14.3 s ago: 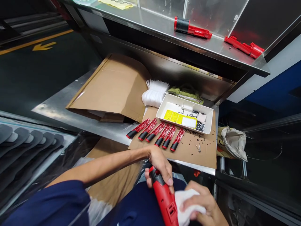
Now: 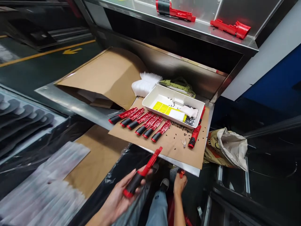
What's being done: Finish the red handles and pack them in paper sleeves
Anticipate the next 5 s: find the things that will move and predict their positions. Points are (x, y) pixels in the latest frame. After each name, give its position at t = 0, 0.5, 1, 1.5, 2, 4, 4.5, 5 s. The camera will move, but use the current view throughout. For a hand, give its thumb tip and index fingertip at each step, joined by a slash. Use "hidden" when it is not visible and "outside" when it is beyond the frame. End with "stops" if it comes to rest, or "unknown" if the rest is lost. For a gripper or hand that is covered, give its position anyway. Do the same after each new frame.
orange screwdriver: (182, 173) (213, 219) outside (163, 208) (151, 213) hidden (173, 213) outside
red handle with black grip: (142, 173) (138, 194) (141, 199) (117, 203) (117, 185) (86, 170) stops
red handle with black grip: (122, 116) (122, 116) (122, 116) (122, 116) (122, 116) (145, 189) (146, 193) (142, 191)
left hand: (135, 171)/(146, 169) (136, 190)/(144, 190) (137, 189)/(148, 185) (117, 204)/(131, 191) (120, 182)/(130, 185) (139, 177)/(151, 183) (142, 200)/(152, 184) (140, 184)/(150, 189)
right hand: (179, 168)/(177, 174) (209, 222)/(206, 203) outside (169, 225)/(170, 212) outside/(159, 211) unknown

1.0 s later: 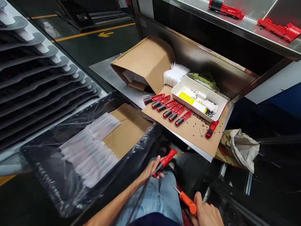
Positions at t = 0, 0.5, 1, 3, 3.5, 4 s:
orange screwdriver: (187, 200) (183, 173) (174, 172) hidden (192, 177) (182, 193)
red handle with black grip: (165, 163) (152, 159) (149, 148) (135, 130) stops
red handle with black grip: (154, 99) (154, 99) (154, 99) (168, 157) (171, 159) (167, 157)
left hand: (162, 156)/(167, 157) (150, 161)/(157, 157) (149, 148)/(155, 153) (165, 147)/(171, 155) (169, 163)/(173, 156) (166, 152)/(171, 158)
right hand: (198, 211)/(196, 196) (189, 184)/(189, 176) (183, 182)/(181, 173) unknown

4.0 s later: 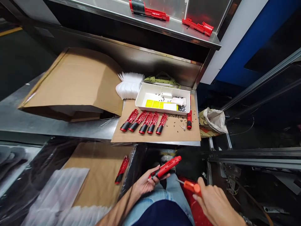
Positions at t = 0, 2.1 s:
orange screwdriver: (191, 186) (184, 187)
red handle with black grip: (165, 168) (118, 170)
red handle with black grip: (129, 121) (167, 168)
right hand: (202, 186)/(201, 179) (192, 198)/(188, 186)

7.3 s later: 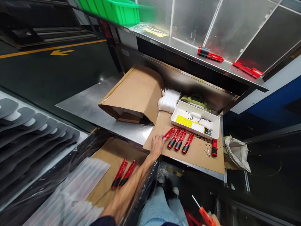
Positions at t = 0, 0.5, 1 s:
orange screwdriver: hidden (210, 221) (223, 217)
red handle with black grip: (168, 135) (192, 190) (200, 196)
left hand: (166, 138)/(165, 137) (188, 177)/(193, 184) (202, 198)/(200, 187)

